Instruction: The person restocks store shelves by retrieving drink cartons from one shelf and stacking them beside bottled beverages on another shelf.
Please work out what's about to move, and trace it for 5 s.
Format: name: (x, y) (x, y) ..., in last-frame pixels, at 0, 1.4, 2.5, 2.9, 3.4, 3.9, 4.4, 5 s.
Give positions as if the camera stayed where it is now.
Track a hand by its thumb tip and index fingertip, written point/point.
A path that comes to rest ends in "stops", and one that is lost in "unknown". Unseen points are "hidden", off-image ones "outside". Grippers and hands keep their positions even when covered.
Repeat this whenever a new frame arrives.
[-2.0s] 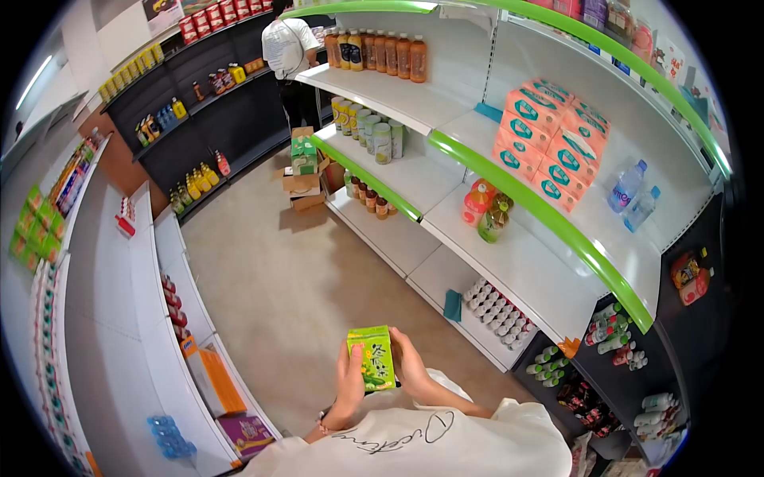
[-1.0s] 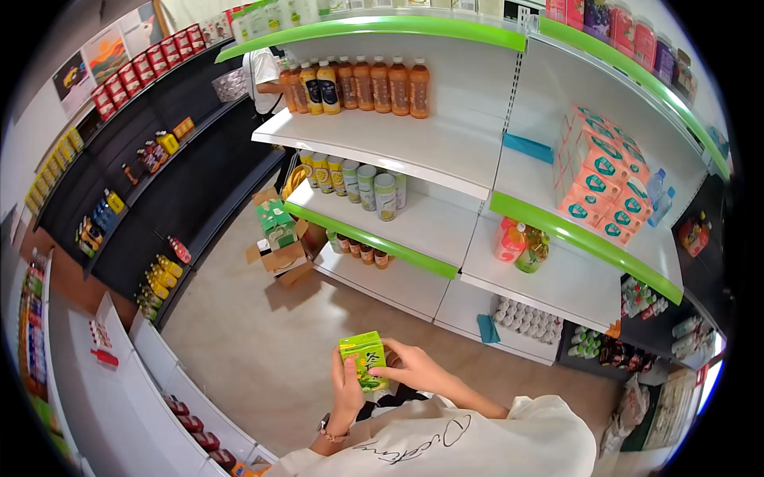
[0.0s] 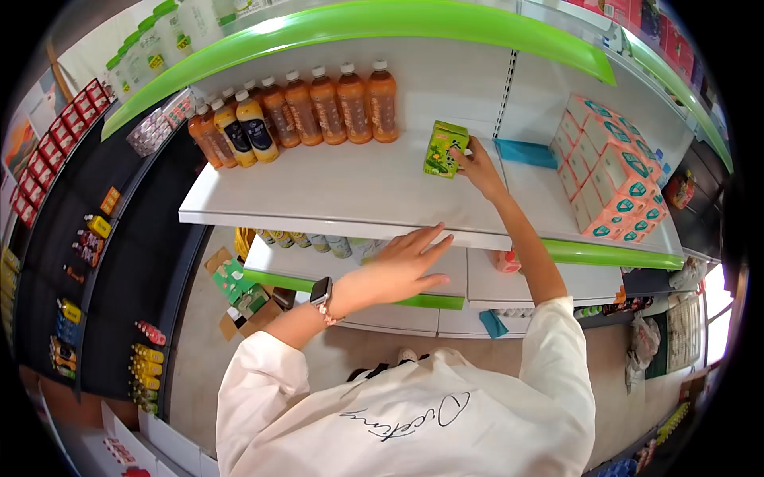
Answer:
green tea carton: (445, 150) (430, 119) (430, 119) (430, 119) (430, 119) (430, 119) (447, 124) (388, 120)
orange tea bottle with white cap: (383, 104) (324, 125) (278, 120) stops
orange tea bottle with white cap: (355, 106) (355, 106) (307, 124) (302, 124) (303, 118) stops
orange tea bottle with white cap: (328, 107) (328, 107) (328, 107) (328, 107) (346, 111) (287, 151) (199, 167) (188, 153)
left hand: (442, 279)/(448, 236) (304, 205)/(317, 194) (287, 140)/(282, 147) (293, 146)/(294, 144) (298, 162)/(307, 140) (282, 172)/(277, 162) (206, 170)/(191, 163) (199, 153)/(175, 141)
right hand: (451, 147)/(456, 136) (315, 152)/(336, 126) (300, 145)/(324, 127) (303, 144)/(323, 128) (336, 129)/(353, 113) (279, 192)/(290, 167) (428, 130)/(463, 126) (367, 135)/(397, 128)

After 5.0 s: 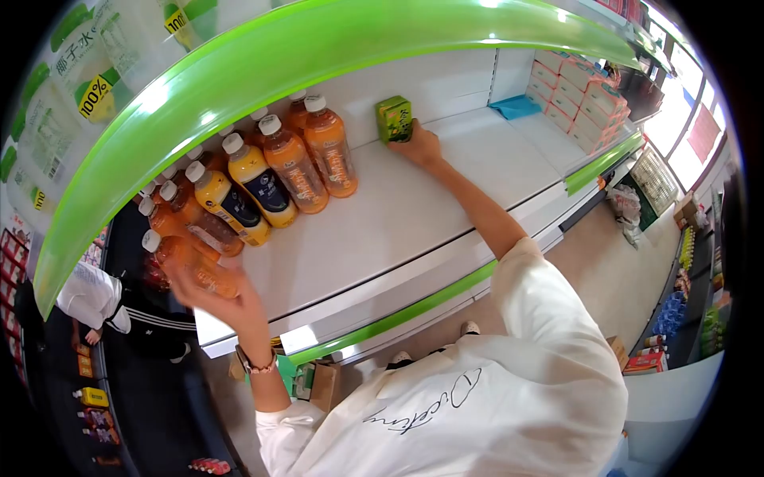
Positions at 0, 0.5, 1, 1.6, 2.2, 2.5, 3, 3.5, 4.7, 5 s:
left hand: (230, 255)/(176, 255) (404, 167)/(408, 153) (398, 164)/(402, 152) (402, 157)/(408, 145) (400, 158)/(404, 148) (400, 162)/(404, 147) (391, 175)/(390, 167) (541, 241)/(539, 231) (649, 262)/(649, 255) (662, 257)/(662, 251)
right hand: (389, 144)/(411, 125) (371, 180)/(372, 164) (352, 212)/(343, 199) (360, 204)/(344, 194) (354, 210)/(344, 195) (360, 205)/(346, 193) (351, 211)/(343, 202) (593, 288)/(590, 285) (666, 288)/(663, 287) (671, 276)/(670, 275)

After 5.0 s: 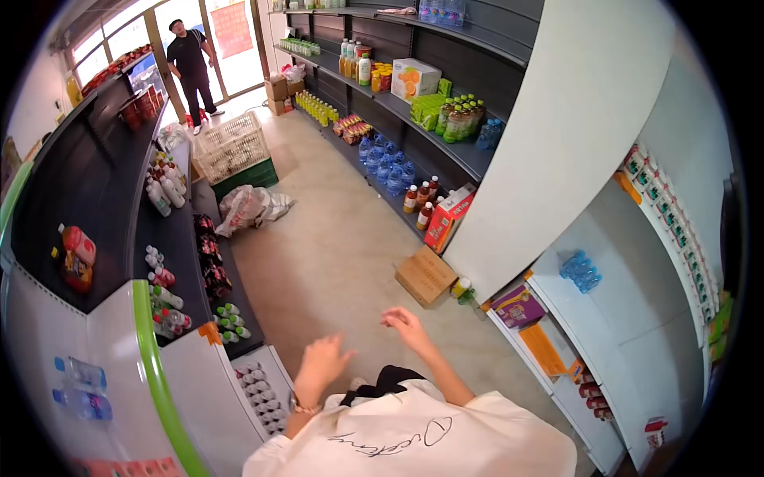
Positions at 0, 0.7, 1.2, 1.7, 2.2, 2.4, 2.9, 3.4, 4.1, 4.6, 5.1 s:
green tea carton: (429, 119) (429, 119) (429, 119) (429, 119) (429, 119) (429, 119) (419, 121) (413, 129) (397, 151) (384, 185) (358, 202)
left hand: (355, 350)/(341, 332) (340, 232)/(332, 221) (348, 222)/(342, 218) (363, 139)/(365, 133) (355, 158)/(355, 158) (378, 131)/(379, 130) (409, 120)/(417, 109) (412, 117)/(420, 112) (396, 134)/(405, 136) (383, 159)/(388, 165) (360, 177)/(365, 193)
right hand: (389, 318)/(384, 313) (365, 205)/(362, 204) (395, 198)/(393, 198) (380, 131)/(379, 131) (394, 146)/(393, 147) (401, 130)/(400, 131) (417, 111)/(425, 104) (408, 119)/(416, 115) (395, 135)/(404, 135) (377, 161)/(378, 168) (358, 167)/(348, 178)

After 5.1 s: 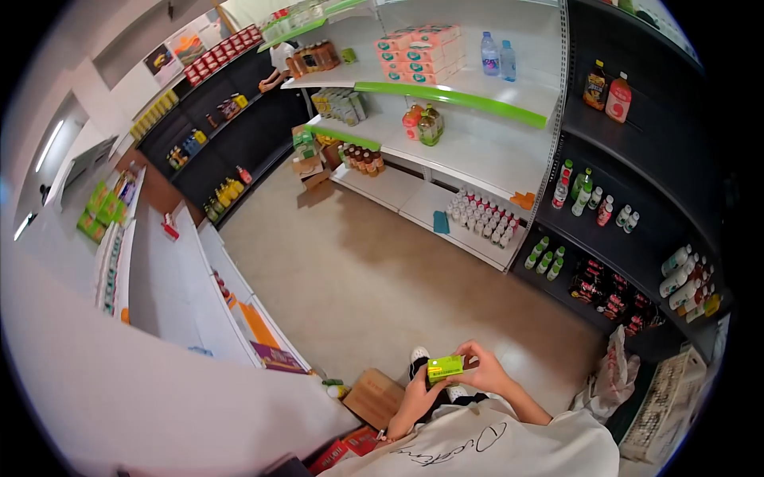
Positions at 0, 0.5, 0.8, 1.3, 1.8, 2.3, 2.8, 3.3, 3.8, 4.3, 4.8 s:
green tea carton: (446, 367) (333, 289) (314, 291) (309, 281) (269, 227) (263, 226) (232, 176) (290, 158) (314, 104) (355, 56) (356, 54)
left hand: (447, 378)/(435, 363) (330, 290)/(323, 284) (306, 290)/(299, 285) (294, 276)/(289, 273) (252, 218)/(250, 220) (248, 216)/(251, 220) (225, 170)/(226, 168) (276, 148)/(282, 147) (301, 99)/(305, 93) (336, 57)/(336, 52) (351, 65)/(350, 64)
right hand: (449, 376)/(456, 353) (319, 283)/(320, 264) (296, 280)/(295, 258) (291, 268)/(292, 262) (257, 217)/(257, 215) (250, 212)/(253, 211) (226, 168)/(231, 165) (284, 146)/(290, 150) (306, 98)/(316, 97) (347, 53)/(355, 52) (351, 52)/(352, 44)

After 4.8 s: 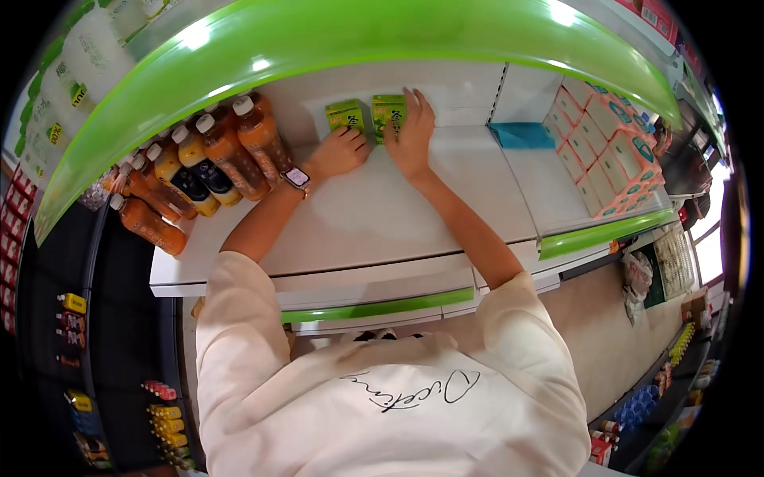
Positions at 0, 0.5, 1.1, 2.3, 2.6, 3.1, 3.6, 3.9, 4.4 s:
left hand: (360, 153)/(358, 151) (363, 150)/(357, 150) (362, 149)/(358, 148) (361, 149)/(360, 146) (362, 150)/(360, 147) (361, 149)/(360, 146) (361, 149)/(360, 147) (359, 150)/(359, 147) (520, 231)/(527, 225)
right hand: (390, 117)/(407, 89) (303, 194)/(301, 166) (300, 205)/(297, 168) (312, 207)/(310, 178) (312, 210)/(311, 180) (312, 209)/(310, 181) (311, 209)/(309, 180) (313, 214)/(302, 191) (469, 278)/(477, 244)

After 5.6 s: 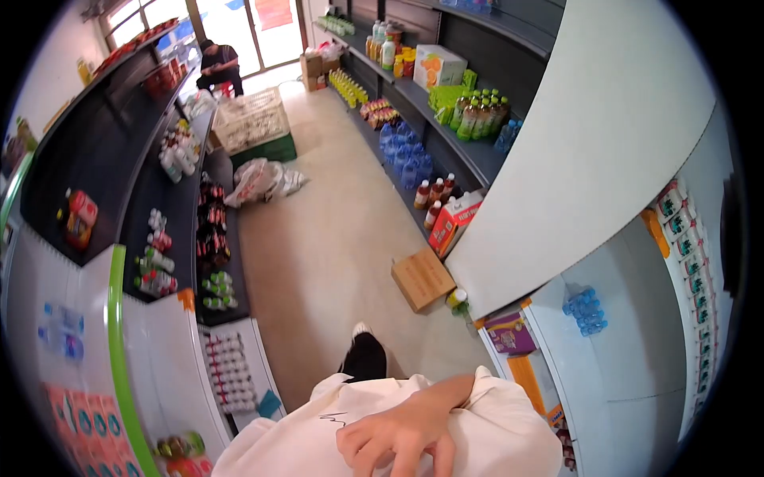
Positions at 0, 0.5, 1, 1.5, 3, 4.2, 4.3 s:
green tea carton: hidden hidden (434, 94) (434, 94) (436, 90) (369, 91) (369, 87)
left hand: (314, 412)/(309, 411) (337, 199)/(339, 199) (306, 241)/(304, 244) (319, 211)/(318, 215) (427, 91)/(437, 83) (374, 89)/(382, 89) (370, 88)/(379, 89)
right hand: outside (374, 276)/(339, 275) (368, 110)/(360, 120) (367, 147)/(367, 156) (428, 96)/(442, 88) (367, 87)/(370, 89) (367, 81)/(368, 81)

